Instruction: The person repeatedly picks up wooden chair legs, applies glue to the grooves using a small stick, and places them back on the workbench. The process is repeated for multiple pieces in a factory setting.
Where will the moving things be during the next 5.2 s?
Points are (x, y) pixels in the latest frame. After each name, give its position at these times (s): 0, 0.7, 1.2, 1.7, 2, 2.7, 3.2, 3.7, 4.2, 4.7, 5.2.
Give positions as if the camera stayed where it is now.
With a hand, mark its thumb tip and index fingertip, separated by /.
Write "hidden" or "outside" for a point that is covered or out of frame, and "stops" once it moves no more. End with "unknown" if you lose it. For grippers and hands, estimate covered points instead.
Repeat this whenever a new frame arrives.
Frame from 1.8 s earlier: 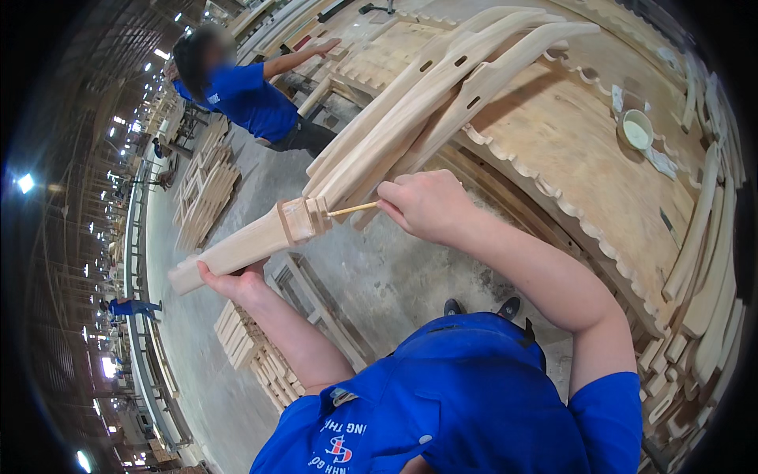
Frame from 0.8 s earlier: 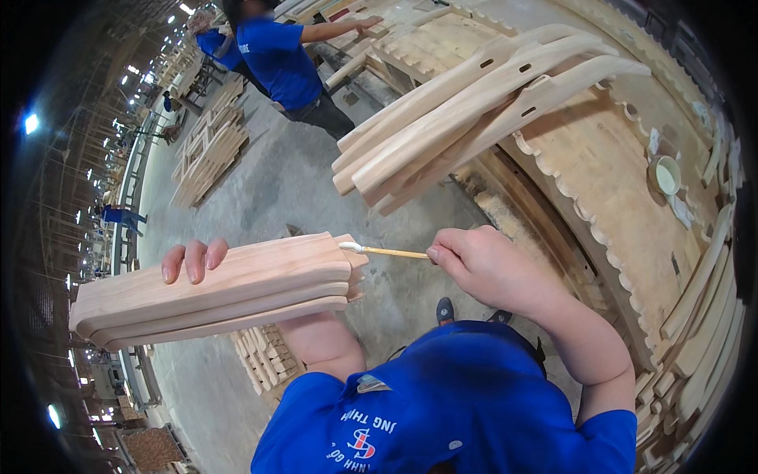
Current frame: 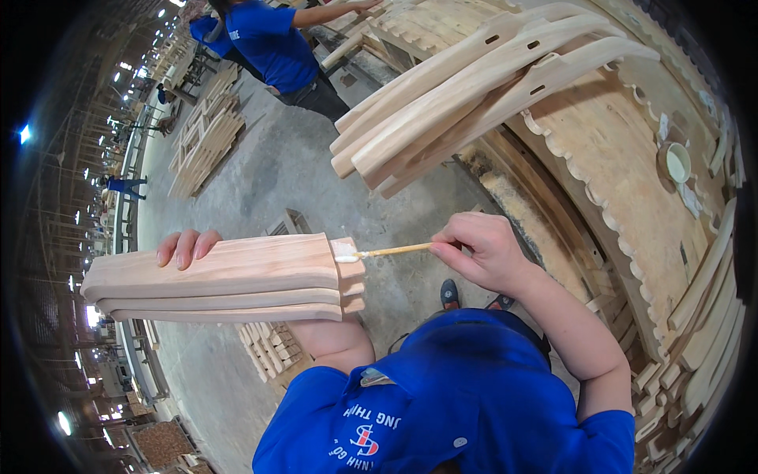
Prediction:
bundle of three wooden rails with tenons: (219, 278) (216, 278) (218, 274) (217, 275) (218, 272) (189, 252) (213, 182) (247, 139) (290, 105) (284, 115) (281, 133)
thin wooden glue stick: (393, 250) (390, 260) (393, 265) (388, 286) (394, 263) (506, 177) (687, 178) (681, 186) (668, 203) (677, 186) (615, 117)
left hand: (160, 292)/(160, 262) (157, 281)/(157, 264) (165, 301)/(155, 265) (169, 303)/(155, 262) (169, 312)/(152, 256) (176, 289)/(168, 239) (204, 217)/(177, 195) (220, 182)/(185, 176) (254, 151)/(210, 141) (255, 163)/(221, 152) (262, 164)/(259, 170)
right hand: (436, 250)/(445, 249) (424, 261)/(433, 259) (432, 265)/(440, 264) (428, 286)/(437, 284) (431, 264)/(438, 264) (555, 205)/(552, 201) (704, 187)/(703, 185) (690, 210)/(691, 210) (680, 207)/(678, 209) (682, 205)/(681, 209) (662, 156)/(649, 161)

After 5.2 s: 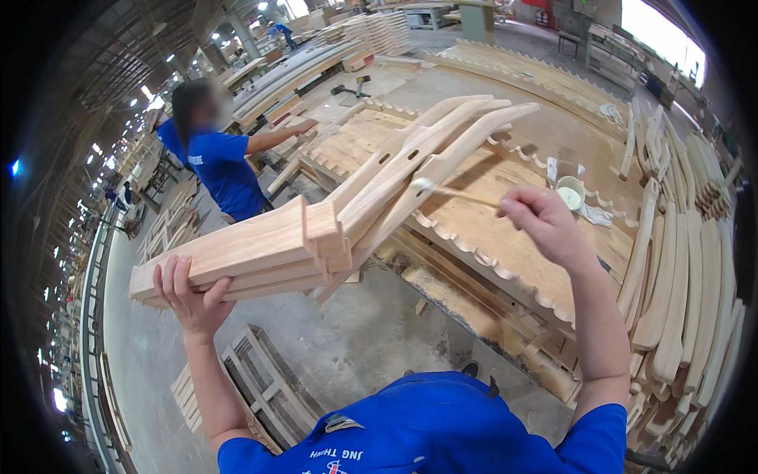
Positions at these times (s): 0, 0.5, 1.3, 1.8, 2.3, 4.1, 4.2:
bundle of three wooden rails with tenons: (237, 255) (228, 281) (226, 275) (226, 283) (220, 281) (311, 368) (311, 369)
thin wooden glue stick: (459, 196) (354, 218) (375, 254) (351, 233) (363, 252) (369, 290) (371, 292)
left hand: (226, 275)/(225, 279) (222, 298)/(211, 291) (219, 299)/(217, 295) (218, 303)/(221, 301) (212, 304)/(212, 301) (284, 402)/(308, 365) (284, 403)/(309, 366)
right hand: (507, 205)/(502, 214) (407, 207)/(425, 204) (418, 240)/(431, 234) (388, 226)/(407, 223) (403, 238)/(418, 233) (398, 269)/(409, 259) (399, 270)/(410, 260)

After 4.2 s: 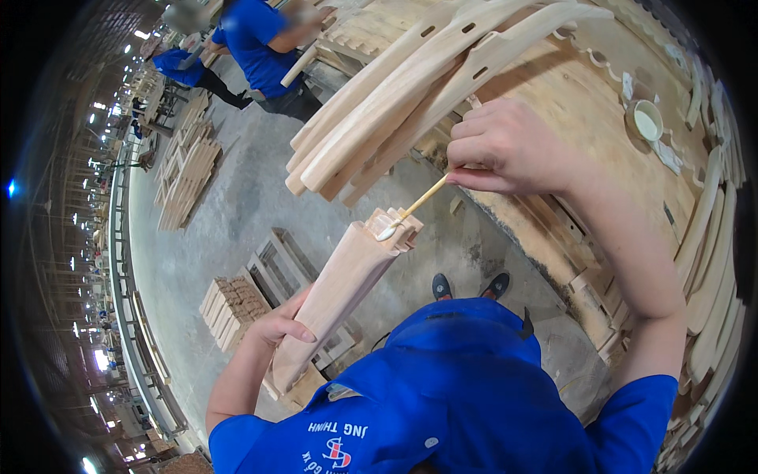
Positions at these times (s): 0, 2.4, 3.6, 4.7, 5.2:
bundle of three wooden rails with tenons: (338, 294) (339, 304) (364, 309) (245, 40) (273, 65)
thin wooden glue stick: (418, 203) (459, 226) (491, 220) (507, 58) (643, 110)
left hand: (307, 342)/(335, 287) (293, 340)/(334, 306) (318, 352)/(353, 315) (251, 90)/(226, 37) (284, 68)/(258, 48)
right hand: (458, 175)/(475, 162) (488, 203)/(497, 196) (524, 197)/(533, 195) (551, 79)/(557, 83) (636, 142)/(635, 139)

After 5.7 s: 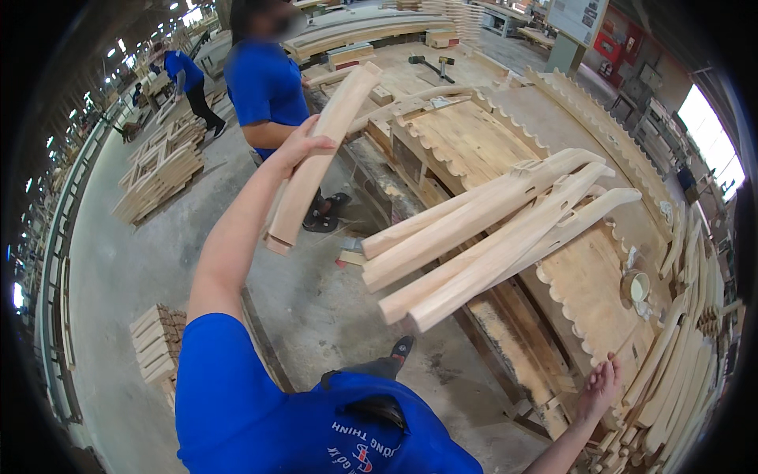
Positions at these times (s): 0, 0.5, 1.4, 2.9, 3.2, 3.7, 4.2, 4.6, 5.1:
bundle of three wooden rails with tenons: (322, 154) (345, 108) (403, 116) hidden hidden hidden hidden hidden hidden
thin wooden glue stick: (623, 345) (586, 423) outside outside hidden hidden hidden hidden outside
left hand: (334, 142)/(324, 115) (366, 98)/(371, 100) (427, 106)/(427, 107) outside outside (575, 471)/(576, 469) unknown
right hand: (611, 362)/(612, 353) (568, 431)/(568, 424) outside outside outside unknown

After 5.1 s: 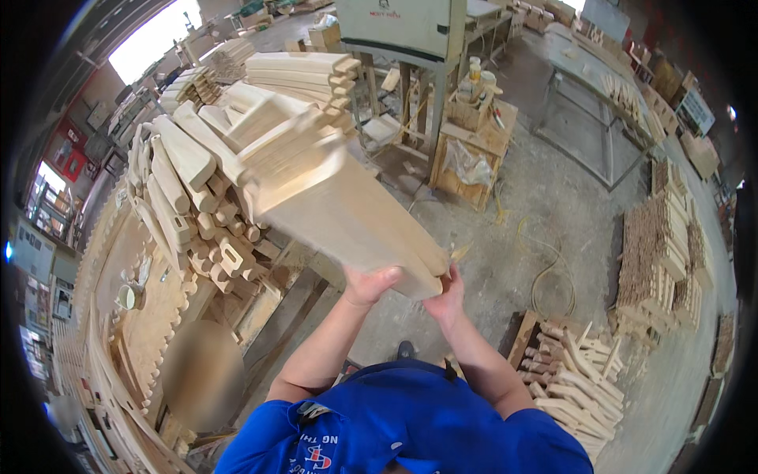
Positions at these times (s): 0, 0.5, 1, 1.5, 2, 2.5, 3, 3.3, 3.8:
thin wooden glue stick: (459, 254) (400, 236) (319, 267) (179, 397) (176, 471) (106, 359) (118, 307) (129, 283) (141, 280)
bundle of three wooden rails with tenons: (343, 213) (264, 272) (210, 361) (178, 464) outside outside outside outside outside
left hand: (393, 272)/(365, 216) (254, 321)/(250, 265) (197, 395)/(195, 354) outside/(192, 455) outside outside outside unknown
right hand: (453, 262)/(428, 254) (397, 256)/(374, 259) (323, 298)/(304, 306) (192, 413)/(195, 415) outside/(187, 473) (114, 370)/(120, 378) (123, 292)/(131, 293) (127, 265)/(131, 264) (146, 268)/(150, 267)

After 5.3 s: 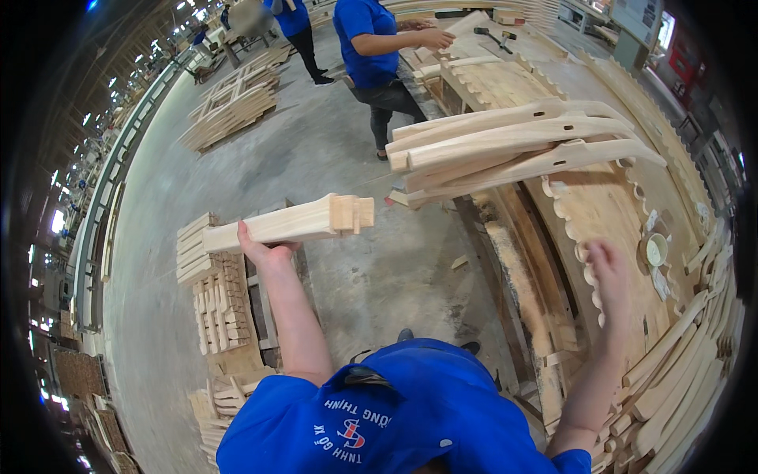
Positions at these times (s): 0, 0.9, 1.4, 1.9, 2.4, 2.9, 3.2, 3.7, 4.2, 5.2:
thin wooden glue stick: hidden (379, 216) (373, 252) (366, 230) (380, 218) (383, 257) (385, 254) (365, 266) (372, 289) (354, 305)
bundle of three wooden rails with tenons: (288, 224) (279, 234) (271, 234) (266, 231) (266, 234) (263, 234) (226, 250) (217, 266) (217, 260) (222, 262)
left hand: (237, 222)/(258, 218) (236, 224)/(251, 225) (223, 225)/(239, 225) (220, 224)/(235, 222) (219, 226)/(235, 223) (211, 235)/(223, 215) (194, 288)/(194, 211) (183, 313)/(163, 226) (183, 307)/(167, 222) (186, 308)/(171, 224)
right hand: (592, 246)/(585, 249) (417, 223)/(420, 224) (415, 244)/(422, 244) (403, 237)/(405, 237) (415, 226)/(421, 223) (418, 253)/(426, 253) (427, 265)/(431, 266) (403, 277)/(406, 277) (416, 292)/(417, 292) (393, 309)/(392, 309)

